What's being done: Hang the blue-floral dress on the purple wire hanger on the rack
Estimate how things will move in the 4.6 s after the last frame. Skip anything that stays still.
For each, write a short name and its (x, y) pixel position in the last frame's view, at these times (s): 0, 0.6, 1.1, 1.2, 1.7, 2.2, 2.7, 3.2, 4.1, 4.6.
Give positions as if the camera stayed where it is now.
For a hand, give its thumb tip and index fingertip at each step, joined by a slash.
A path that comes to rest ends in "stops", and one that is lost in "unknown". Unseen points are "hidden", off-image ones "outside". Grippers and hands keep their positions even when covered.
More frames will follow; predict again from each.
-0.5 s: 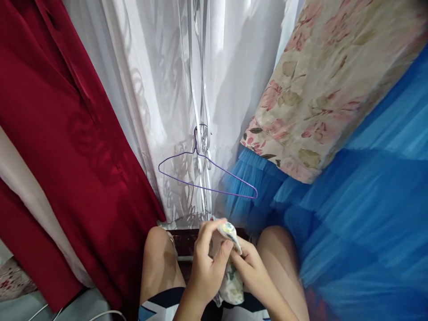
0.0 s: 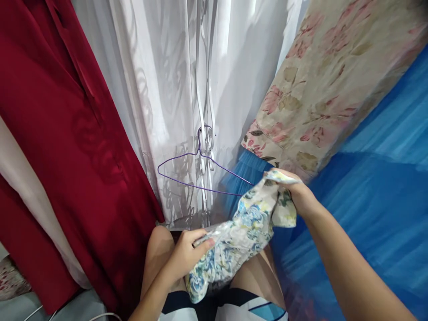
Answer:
blue-floral dress: (237, 239) (211, 222) (207, 217) (207, 221) (210, 231) (156, 260) (210, 227) (217, 229) (211, 226) (220, 217)
purple wire hanger: (202, 170) (202, 170) (202, 170) (202, 170) (158, 161) (180, 201) (217, 165) (219, 170) stops
left hand: (214, 241)/(209, 252) (157, 194)/(154, 195) (166, 159)/(166, 158) (169, 164)/(169, 165) (165, 153)/(165, 165) (209, 172)/(208, 163) unknown
right hand: (269, 179)/(266, 179) (227, 171)/(228, 171) (236, 168)/(231, 174) (253, 175)/(243, 182) (234, 182)/(219, 192) (222, 217)/(222, 180) (251, 193)/(245, 158) (215, 256)/(212, 257) (222, 250)/(223, 264) (225, 260)/(230, 270)

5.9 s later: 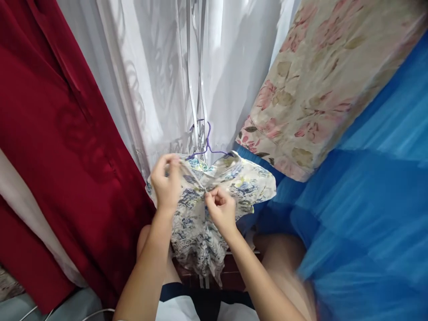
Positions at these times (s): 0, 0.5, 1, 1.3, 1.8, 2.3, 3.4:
blue-floral dress: (209, 210) (221, 214) (233, 227) (226, 255) (217, 281) (274, 288) (235, 226)
left hand: (175, 158)/(177, 159) (176, 218)/(176, 224) (210, 231)/(210, 215) (194, 224)/(194, 202) (215, 267)/(221, 240) (217, 305)/(233, 311) (216, 224)/(212, 229)
right hand: (207, 194)/(210, 201) (232, 226)/(233, 234) (237, 231)/(225, 226) (232, 259)/(212, 241) (227, 302)/(218, 281) (292, 280)/(294, 278) (249, 154)/(250, 156)

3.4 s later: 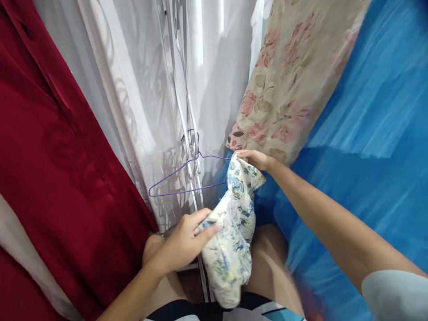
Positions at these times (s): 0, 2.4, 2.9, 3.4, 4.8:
blue-floral dress: (233, 227) hidden hidden (188, 223) (203, 214)
purple wire hanger: (197, 174) hidden hidden (179, 175) (179, 175)

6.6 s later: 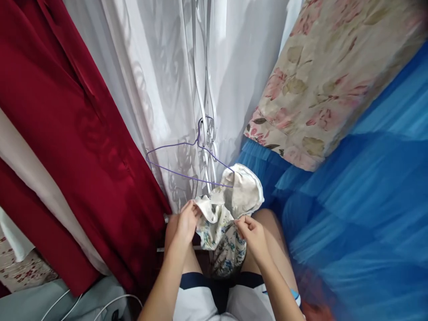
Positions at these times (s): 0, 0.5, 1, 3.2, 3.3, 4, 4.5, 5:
blue-floral dress: (227, 218) (245, 261) (230, 214) (201, 204) (209, 198) (214, 208) (211, 205) (210, 206)
purple wire hanger: (195, 160) (195, 160) (195, 160) (231, 154) (238, 144) (217, 159) stops
left hand: (194, 200)/(196, 203) (247, 231)/(245, 208) (198, 212)/(193, 218) unknown
right hand: (235, 220)/(242, 232) (241, 233)/(235, 231) (242, 159)/(242, 163) (257, 190)/(262, 159) (261, 179)/(266, 149) (229, 233)/(223, 240) (216, 232)/(215, 235) (214, 231)/(215, 237)

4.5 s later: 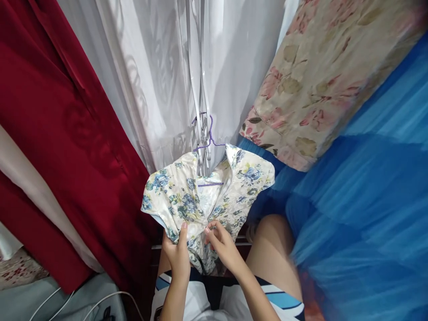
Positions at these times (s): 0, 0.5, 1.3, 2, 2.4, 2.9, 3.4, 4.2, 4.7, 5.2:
blue-floral dress: (204, 203) (202, 204) (218, 200) (207, 200) (214, 205) (222, 184) (230, 201) (232, 237) (246, 267) (246, 246)
left hand: (184, 225)/(174, 218) (181, 228)/(171, 220) (202, 239)/(202, 236) (214, 251)/(217, 248) (215, 165)/(220, 161) (156, 167)/(161, 172) (201, 187)/(204, 190) (225, 199)/(238, 191) (247, 296)/(250, 253) (214, 286)/(217, 271)
right hand: (207, 230)/(207, 233) (205, 228)/(206, 235) (207, 237)/(209, 248) (218, 154)/(216, 163) (222, 161)/(223, 172) (210, 193)/(217, 202) (246, 204)/(248, 211) (237, 216)/(239, 227) (239, 232)/(238, 245) (267, 208)/(257, 202)

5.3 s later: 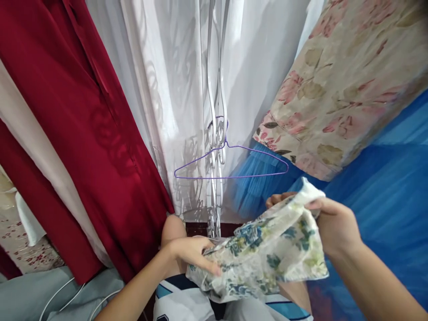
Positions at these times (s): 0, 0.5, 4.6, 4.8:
blue-floral dress: (264, 254) (224, 224) (205, 222) (204, 217)
left hand: (220, 277)/(217, 269) (174, 195)/(181, 195) (186, 246)/(193, 230) (186, 242)/(175, 232)
right hand: (300, 202)/(287, 197) (252, 187)/(262, 192) (227, 243)/(227, 245) (223, 236)/(228, 250)

